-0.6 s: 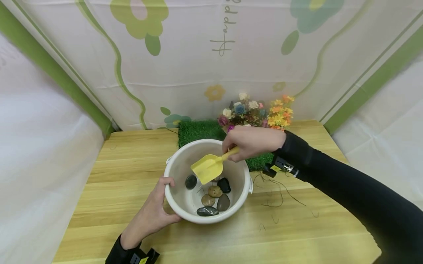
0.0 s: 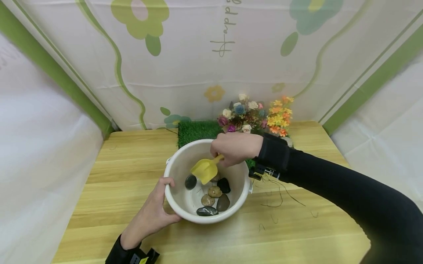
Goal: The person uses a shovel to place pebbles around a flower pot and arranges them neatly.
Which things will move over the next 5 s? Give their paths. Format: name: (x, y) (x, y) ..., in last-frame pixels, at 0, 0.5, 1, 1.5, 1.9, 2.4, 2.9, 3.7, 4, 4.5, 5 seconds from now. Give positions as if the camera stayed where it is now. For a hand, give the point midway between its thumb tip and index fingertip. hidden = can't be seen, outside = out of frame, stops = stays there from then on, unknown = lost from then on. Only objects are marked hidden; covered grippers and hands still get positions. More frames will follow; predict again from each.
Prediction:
yellow plastic shovel: (209, 167) (212, 178) (211, 185) (213, 189) (214, 188) (213, 188) (212, 188) (209, 188) (204, 189) (200, 194) (200, 193)
light tan pebble: (208, 200) (208, 200) (208, 200) (208, 200) (206, 200) (202, 201) (201, 201) (198, 202) (191, 202) (190, 206) (189, 205)
right hand: (222, 163) (222, 168) (217, 178) (215, 182) (219, 177) (222, 175) (223, 177) (221, 178) (216, 181) (213, 185) (213, 186)

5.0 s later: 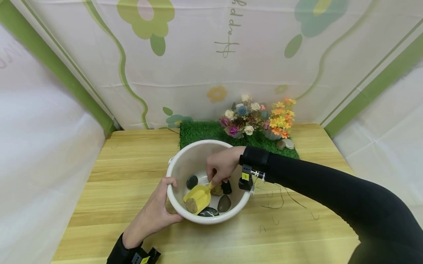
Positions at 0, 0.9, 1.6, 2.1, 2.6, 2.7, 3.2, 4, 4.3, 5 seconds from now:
yellow plastic shovel: (203, 194) (207, 187) (210, 183) (219, 169) (240, 150) (245, 147) (269, 139) (288, 145) (288, 149) (287, 150)
light tan pebble: (191, 205) (188, 201) (190, 196) (197, 177) (217, 152) (222, 148) (247, 136) (271, 140) (272, 144) (271, 146)
right hand: (215, 187) (218, 178) (226, 172) (239, 161) (262, 147) (267, 145) (292, 140) (310, 151) (310, 154) (304, 153)

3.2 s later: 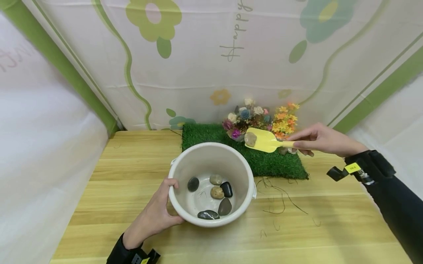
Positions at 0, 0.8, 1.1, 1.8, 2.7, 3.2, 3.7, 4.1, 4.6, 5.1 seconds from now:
yellow plastic shovel: (272, 143) (290, 150) (291, 153) (289, 154) (296, 154) (299, 150) (278, 146) (256, 147) (235, 153) (226, 159)
light tan pebble: (251, 139) (274, 143) (275, 148) (274, 149) (267, 151) (267, 151) (267, 151) (267, 151) hidden hidden
right hand: (295, 145) (313, 156) (312, 158) (306, 158) (317, 159) (324, 156) (304, 150) (279, 148) (255, 149) (242, 156)

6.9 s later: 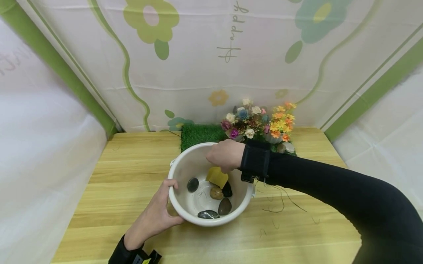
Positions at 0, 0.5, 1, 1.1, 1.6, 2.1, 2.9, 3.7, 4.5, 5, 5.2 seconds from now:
yellow plastic shovel: (218, 175) (218, 182) (216, 187) (215, 187) (213, 189) (212, 190) (203, 196) (203, 196) (206, 193) stops
speckled golden-brown pebble: (217, 193) (215, 195) (210, 203) (209, 203) (204, 204) (203, 204) (194, 208) (193, 209) (191, 206) stops
right hand: (221, 164) (221, 170) (221, 172) (221, 173) (223, 179) (222, 178) (214, 189) (215, 189) (218, 184) (219, 182) (221, 181)

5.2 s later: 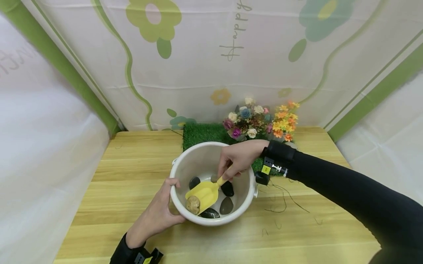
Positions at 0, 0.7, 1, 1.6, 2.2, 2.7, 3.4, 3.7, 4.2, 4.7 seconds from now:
yellow plastic shovel: (210, 191) (211, 189) (211, 189) (214, 187) (220, 176) (237, 161) (271, 143) (277, 145) (277, 149) (277, 151)
speckled golden-brown pebble: (193, 205) (192, 203) (192, 203) (193, 200) (199, 186) (216, 166) (252, 140) (259, 142) (262, 146) (262, 147)
right hand: (223, 181) (225, 179) (226, 178) (231, 175) (238, 167) (259, 156) (294, 143) (301, 147) (300, 152) (295, 154)

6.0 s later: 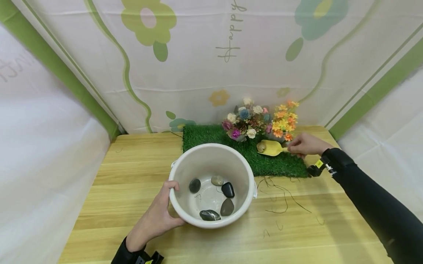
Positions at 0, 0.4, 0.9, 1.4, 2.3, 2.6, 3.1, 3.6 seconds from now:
yellow plastic shovel: (276, 149) (276, 148) (285, 147) (284, 141) (250, 145) (236, 155) (220, 164) (214, 174)
right hand: (290, 151) (291, 149) (300, 149) (306, 146) (272, 145) (255, 151) (233, 159) (225, 171)

